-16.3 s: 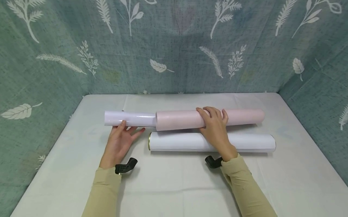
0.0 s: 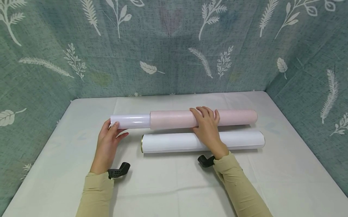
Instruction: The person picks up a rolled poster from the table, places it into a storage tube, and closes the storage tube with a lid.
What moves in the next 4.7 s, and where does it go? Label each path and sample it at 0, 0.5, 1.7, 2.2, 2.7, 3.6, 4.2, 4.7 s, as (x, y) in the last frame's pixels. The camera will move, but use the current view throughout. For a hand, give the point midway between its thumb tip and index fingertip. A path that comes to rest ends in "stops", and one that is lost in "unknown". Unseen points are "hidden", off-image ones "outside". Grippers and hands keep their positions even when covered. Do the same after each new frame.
left hand: (112, 120) (114, 121) (117, 122) (120, 122) (121, 122) (124, 122) stops

